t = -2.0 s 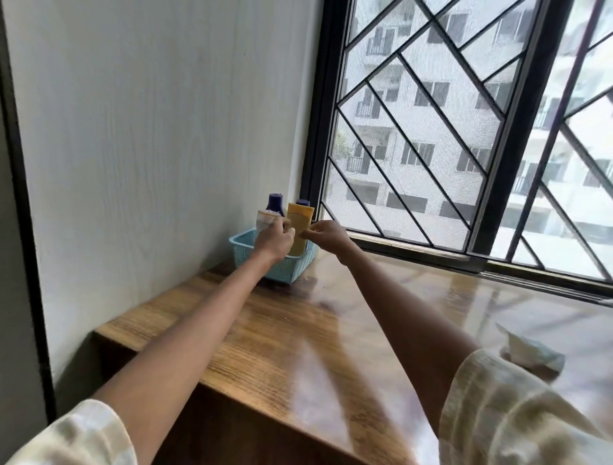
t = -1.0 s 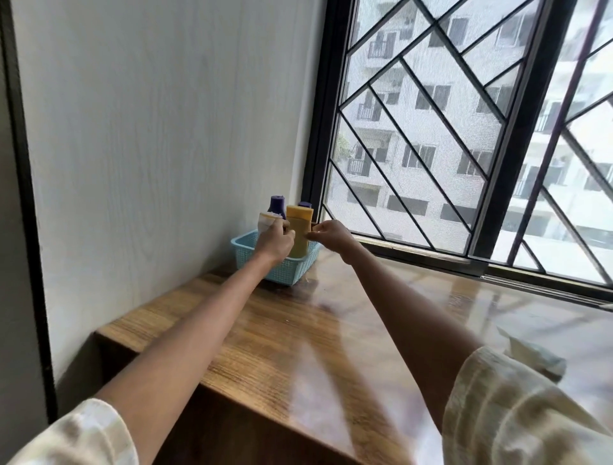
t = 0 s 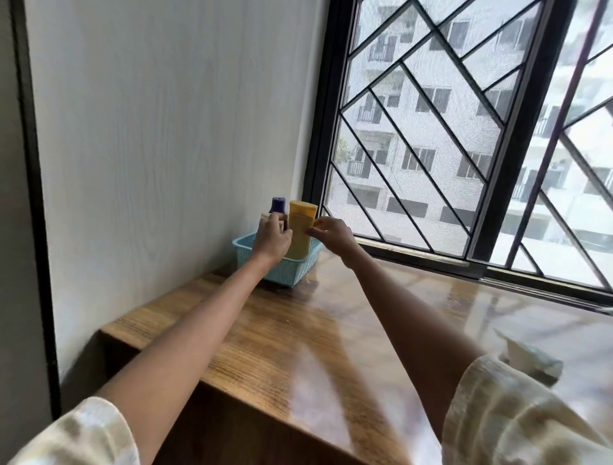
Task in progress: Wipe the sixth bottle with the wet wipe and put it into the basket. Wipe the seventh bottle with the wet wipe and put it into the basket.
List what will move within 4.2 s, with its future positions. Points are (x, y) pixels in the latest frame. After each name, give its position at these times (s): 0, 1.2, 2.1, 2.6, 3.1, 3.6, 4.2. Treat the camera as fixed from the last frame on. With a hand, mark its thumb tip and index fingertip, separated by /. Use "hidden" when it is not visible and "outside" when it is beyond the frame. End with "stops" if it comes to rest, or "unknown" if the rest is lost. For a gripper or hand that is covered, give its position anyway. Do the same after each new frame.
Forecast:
yellow bottle: (301, 228) (287, 204) (295, 232) stops
left hand: (288, 228)/(283, 217) (263, 228)/(262, 228) (285, 231)/(289, 226) (283, 234)/(287, 226) (368, 243)/(375, 239) outside outside
right hand: (304, 229)/(308, 231) (301, 205)/(305, 204) (302, 227)/(308, 222) (302, 234)/(311, 223) (379, 247)/(380, 235) outside outside

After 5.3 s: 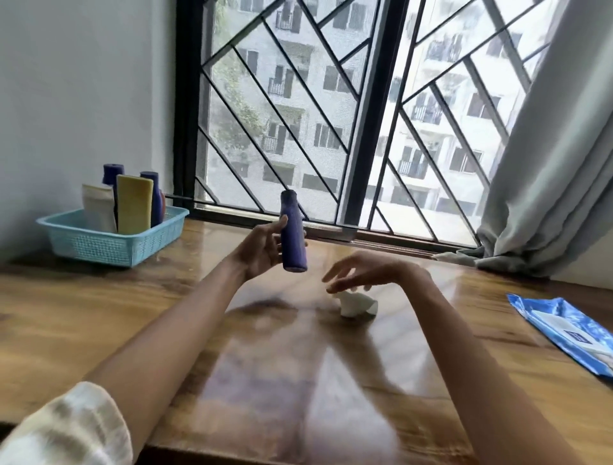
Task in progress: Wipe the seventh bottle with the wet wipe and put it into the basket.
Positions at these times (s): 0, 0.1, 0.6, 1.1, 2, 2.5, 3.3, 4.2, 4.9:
dark blue bottle: (292, 233) (291, 231) (294, 238) (295, 231) (305, 237) (314, 240) (323, 249) (328, 256) (316, 254)
white wet wipe: (355, 304) (355, 304) (329, 256) (313, 255) (321, 255) (323, 236) (335, 232) (347, 228) (319, 233)
left hand: (289, 220)/(302, 231) (291, 219)/(301, 226) (293, 229)/(296, 232) (294, 224)/(300, 226) (301, 228)/(312, 230) (317, 232)/(325, 233) (329, 243)/(338, 242) (334, 253)/(342, 244) (327, 248)/(332, 243)
right hand: (327, 288)/(321, 281) (337, 290)/(330, 282) (324, 253)/(328, 247) (318, 254)/(311, 244) (317, 245)/(316, 242) (322, 230)/(324, 223) (336, 222)/(336, 214) (347, 216)/(347, 213) (318, 228)/(318, 223)

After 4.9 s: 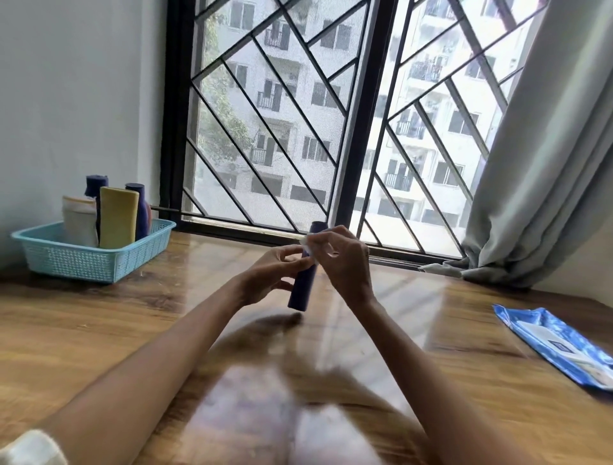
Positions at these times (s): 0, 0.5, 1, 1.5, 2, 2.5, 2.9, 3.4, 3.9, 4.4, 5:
dark blue bottle: (306, 268) (305, 249) (305, 260) (303, 255) (294, 251) (300, 259) (307, 264) (290, 254) (302, 257) (291, 239) (299, 263)
white wet wipe: (309, 246) (314, 246) (314, 264) (312, 241) (335, 234) (308, 253) (315, 236) (310, 262) (319, 251) (316, 245) (310, 235)
left hand: (317, 262)/(322, 257) (308, 244)/(316, 244) (303, 246)/(316, 252) (305, 242)/(316, 249) (289, 238)/(302, 246) (302, 247)/(312, 252) (310, 252)/(319, 257) (291, 240)/(298, 248) (295, 237)/(304, 250) (285, 229)/(300, 231) (304, 247)/(315, 251)
right hand: (308, 242)/(308, 237) (310, 240)/(310, 237) (308, 248)/(306, 241) (311, 239)/(313, 235) (338, 228)/(339, 221) (313, 254)/(309, 250) (324, 242)/(318, 230) (320, 254)/(307, 256) (308, 258)/(313, 246) (313, 245)/(304, 245) (314, 249)/(310, 230)

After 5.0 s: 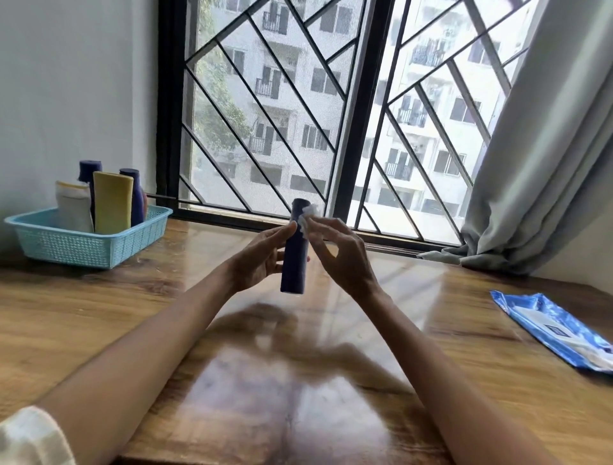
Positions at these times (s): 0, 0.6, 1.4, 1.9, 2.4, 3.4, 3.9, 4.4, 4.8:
dark blue bottle: (296, 247) (303, 260) (291, 236) (288, 231) (289, 234) (310, 259) (307, 256) (290, 240) (275, 235)
white wet wipe: (307, 220) (319, 217) (298, 237) (305, 241) (303, 250) (329, 222) (320, 232) (309, 247) (303, 266)
left hand: (301, 231)/(313, 236) (313, 240)/(321, 248) (289, 221)/(302, 227) (285, 213)/(299, 222) (285, 210)/(297, 221) (309, 233)/(323, 246) (300, 232)/(318, 238) (278, 220)/(297, 222) (265, 215)/(277, 218)
right hand: (311, 233)/(308, 215) (326, 227)/(317, 215) (310, 237)/(298, 231) (313, 241)/(303, 239) (307, 241)/(303, 236) (331, 217)/(332, 209) (320, 225)/(319, 221) (308, 242)/(301, 239) (297, 252)/(293, 253)

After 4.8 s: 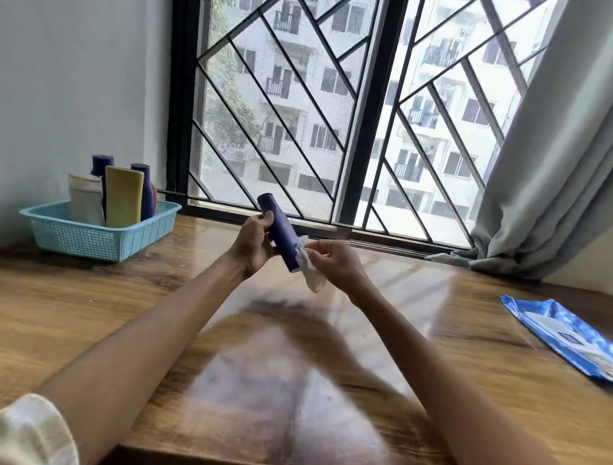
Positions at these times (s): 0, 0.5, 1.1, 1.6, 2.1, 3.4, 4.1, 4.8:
dark blue bottle: (282, 233) (298, 240) (325, 252) (278, 234) (298, 238) (307, 243) (279, 226) (290, 223)
white wet wipe: (309, 265) (324, 250) (324, 219) (312, 256) (307, 236) (306, 225) (324, 257) (328, 252)
left hand: (273, 213)/(284, 216) (291, 232)/(287, 222) (322, 244)/(320, 230) (274, 227)/(264, 217) (290, 219)/(297, 228) (307, 225)/(316, 233) (278, 213)/(278, 218) (293, 216)/(285, 207)
right hand: (304, 250)/(300, 252) (312, 248)/(314, 240) (330, 218)/(321, 214) (313, 252)/(309, 244) (301, 249)/(304, 233) (312, 233)/(308, 223) (327, 232)/(319, 243) (321, 240)/(322, 241)

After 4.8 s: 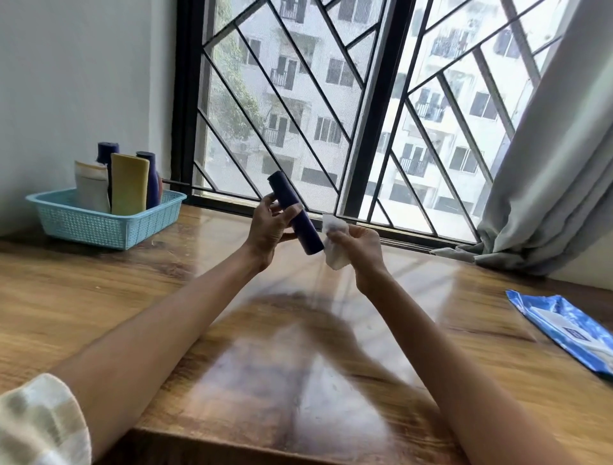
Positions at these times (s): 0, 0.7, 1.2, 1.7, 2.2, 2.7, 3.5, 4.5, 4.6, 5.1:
dark blue bottle: (296, 214) (308, 233) (324, 239) (297, 226) (298, 228) (301, 232) (293, 211) (74, 151) (72, 156) (74, 169)
white wet wipe: (335, 243) (329, 252) (339, 223) (310, 267) (336, 269) (389, 288) (399, 288) stops
left hand: (299, 207)/(291, 197) (303, 211)/(305, 214) (325, 220)/(333, 214) (291, 212)/(282, 206) (289, 213)/(284, 204) (294, 216)/(287, 211) (278, 209)/(274, 188) (80, 114)/(70, 98) (79, 117)/(69, 102) (83, 137)/(73, 122)
right hand: (327, 230)/(328, 232) (325, 238)/(318, 235) (332, 223)/(331, 210) (314, 251)/(308, 247) (336, 253)/(332, 253) (385, 269)/(376, 268) (285, 227)/(291, 225) (73, 179)/(97, 167) (72, 184)/(97, 176) (82, 194)/(102, 178)

